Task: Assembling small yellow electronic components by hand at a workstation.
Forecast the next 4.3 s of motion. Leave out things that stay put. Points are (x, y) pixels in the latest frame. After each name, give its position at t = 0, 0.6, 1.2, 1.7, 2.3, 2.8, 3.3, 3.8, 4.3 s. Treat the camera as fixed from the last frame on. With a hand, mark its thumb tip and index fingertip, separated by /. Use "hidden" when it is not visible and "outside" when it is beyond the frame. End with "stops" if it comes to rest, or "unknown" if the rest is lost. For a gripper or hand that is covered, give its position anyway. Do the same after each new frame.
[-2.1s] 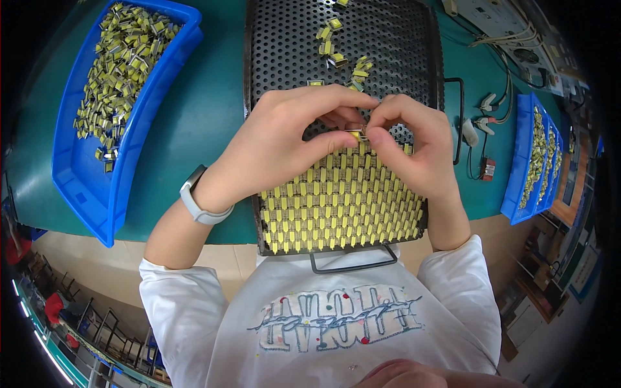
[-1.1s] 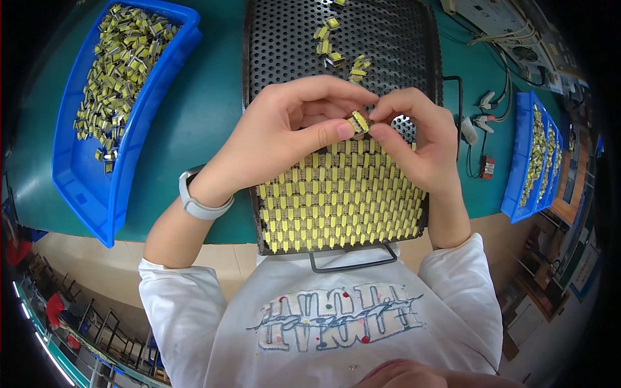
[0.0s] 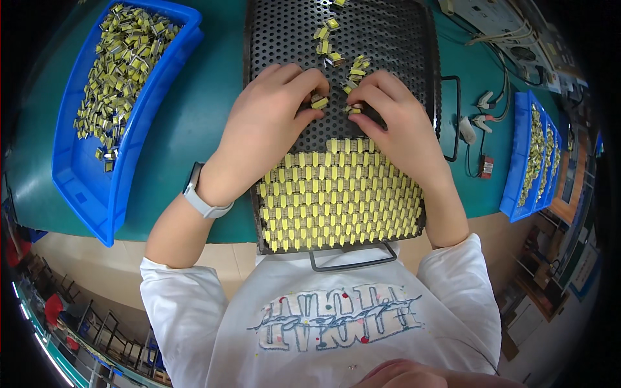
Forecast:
small yellow electronic component: (319, 102) (320, 113) (326, 110) hidden hidden hidden hidden (320, 115) (308, 126)
small yellow electronic component: (354, 109) (359, 118) (365, 120) (359, 128) (361, 127) (360, 138) (360, 131) (362, 114) (321, 137)
left hand: (317, 115)/(316, 94) (331, 126)/(332, 102) (347, 128)/(342, 115) (347, 123)/(342, 116) (347, 120)/(349, 112) (347, 128)/(342, 127) (345, 125)/(338, 113) (308, 124)/(321, 103) (302, 136)/(301, 118)
right hand: (359, 116)/(355, 99) (360, 126)/(354, 99) (368, 132)/(362, 104) (364, 139)/(362, 113) (366, 139)/(363, 111) (365, 144)/(357, 122) (366, 139)/(354, 114) (367, 125)/(357, 102) (333, 143)/(321, 129)

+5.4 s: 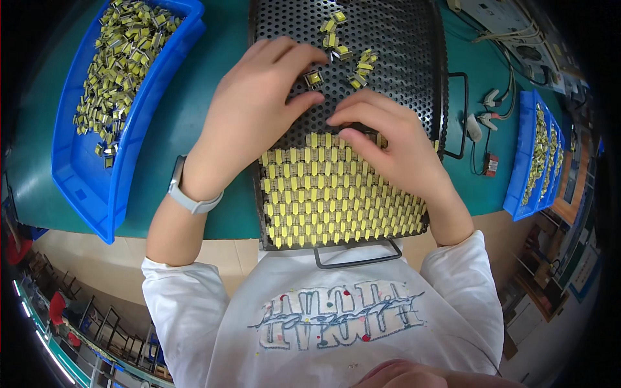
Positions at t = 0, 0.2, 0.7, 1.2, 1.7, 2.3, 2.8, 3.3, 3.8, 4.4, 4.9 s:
small yellow electronic component: (313, 79) (314, 85) (351, 103) (360, 110) (325, 94) (297, 106) (298, 128) (297, 129) (297, 129) (299, 131) (301, 134)
left hand: (308, 91)/(310, 70) (310, 96)/(323, 72) (338, 117)/(351, 94) (347, 111)/(352, 93) (316, 106)/(331, 88) (295, 117)/(298, 98) (299, 119)/(294, 111) (299, 118)/(294, 111) (302, 119)/(295, 113) (307, 120)/(300, 112) (309, 122)/(299, 120)
right hand: (344, 139)/(334, 124) (353, 127)/(345, 109) (361, 117)/(364, 96) (367, 112)/(366, 99) (378, 100)/(371, 87) (379, 94)/(372, 80) (377, 290)/(398, 274) (334, 357)/(352, 336) (370, 367)/(387, 350) (376, 366)/(388, 353) (333, 363)/(340, 351)

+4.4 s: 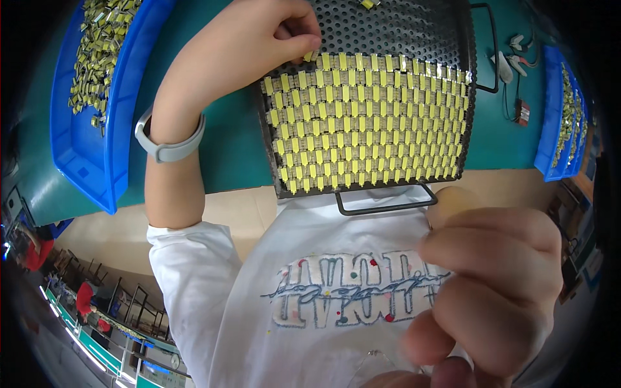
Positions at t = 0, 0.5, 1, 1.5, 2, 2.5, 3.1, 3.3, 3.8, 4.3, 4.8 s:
small yellow electronic component: (369, 3) (369, 3) (369, 3) (369, 3) (369, 3) (369, 3) (369, 3) (369, 3) (377, 17) (372, 8) (372, 8)
small yellow electronic component: outside outside outside outside outside outside outside outside outside outside (396, 3)
right hand: (415, 345)/(435, 329) (361, 342)/(372, 328) (409, 322)/(420, 309) (389, 210)/(385, 202) (382, 167)/(374, 160) (435, 15)/(451, 39) (394, 21)/(401, 16) (385, 20)/(384, 5) (391, 32)/(387, 13) (405, 25)/(403, 10) (404, 18)/outside

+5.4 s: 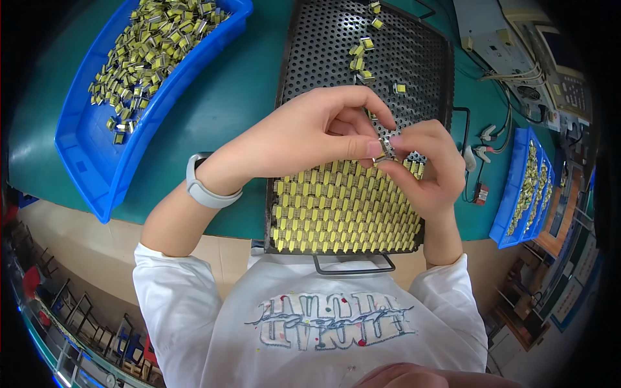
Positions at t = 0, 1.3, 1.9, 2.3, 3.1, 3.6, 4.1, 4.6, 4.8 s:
small yellow electronic component: (372, 114) (372, 114) hidden hidden (374, 113) (369, 128) (371, 137) stops
small yellow electronic component: (383, 150) (378, 180) (381, 152) (381, 161) (314, 93) hidden hidden hidden hidden
left hand: (382, 152)/(388, 133) (369, 198)/(371, 169) (374, 171)/(385, 129) (372, 179)/(380, 147) (315, 105)/(316, 86) (351, 121)/(354, 109) (350, 132)/(358, 124) (345, 135)/(352, 129) (344, 135)/(354, 128)
right hand: (372, 168)/(387, 140) (393, 175)/(403, 164) (393, 157)/(399, 136) (376, 176)/(392, 151) (377, 124)/(369, 100) (369, 138)/(374, 110) (369, 145)/(379, 122) (370, 147)/(380, 135) (370, 148)/(381, 136)

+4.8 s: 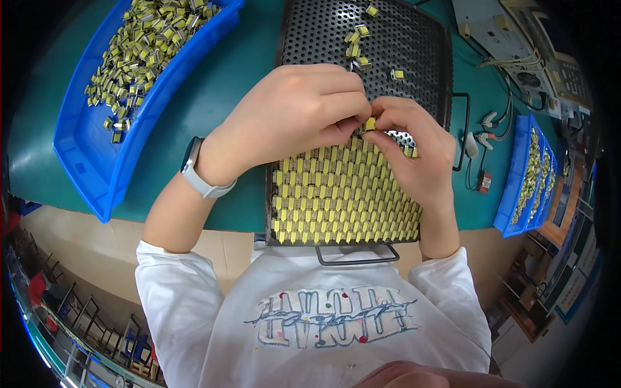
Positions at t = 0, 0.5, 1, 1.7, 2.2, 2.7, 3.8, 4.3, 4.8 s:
small yellow electronic component: (370, 124) (376, 119) (384, 114) (380, 121) (379, 126) (372, 112) (304, 129) hidden hidden
left hand: (343, 123)/(353, 115) (351, 112)/(361, 103) (356, 110)/(361, 98) (356, 112)/(359, 103) (357, 114)/(359, 102) (317, 88)/(314, 80) (295, 120)/(300, 105) (295, 118)/(301, 105) (318, 67)/(316, 61)
right hand: (370, 135)/(381, 123) (375, 130)/(387, 112) (383, 128)/(389, 104) (379, 134)/(386, 113) (376, 140)/(378, 111) (375, 125)/(375, 106) (313, 134)/(313, 120) (311, 144)/(311, 135) (366, 75)/(367, 52)

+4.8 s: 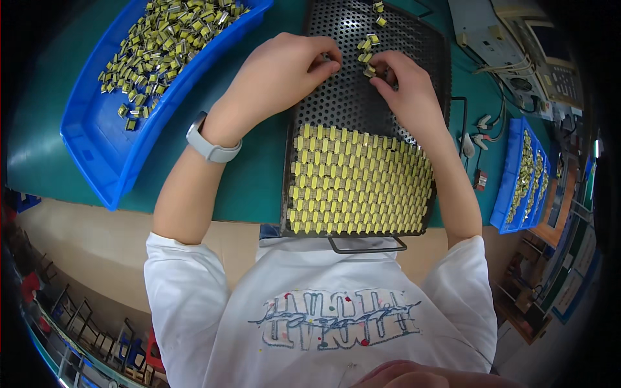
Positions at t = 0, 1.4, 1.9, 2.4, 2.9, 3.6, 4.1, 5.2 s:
small yellow electronic component: hidden (402, 87) (401, 87) (405, 84) (405, 90) (400, 105) (405, 140) (390, 152)
small yellow electronic component: (370, 72) (336, 84) (336, 83) (339, 82) (305, 106) (309, 121) hidden hidden
left hand: (335, 70)/(332, 65) (324, 94)/(333, 77) (325, 93)/(336, 77) (328, 92)/(339, 77) (289, 113)/(305, 101) (320, 109)/(338, 93) (371, 136)/(376, 124) (355, 148)/(370, 139)
right hand: (373, 80)/(375, 58) (398, 96)/(399, 82) (396, 98)/(396, 82) (399, 94)/(399, 77) (394, 91)/(394, 79) (389, 114)/(388, 98) (388, 155)/(397, 130) (369, 171)/(390, 144)

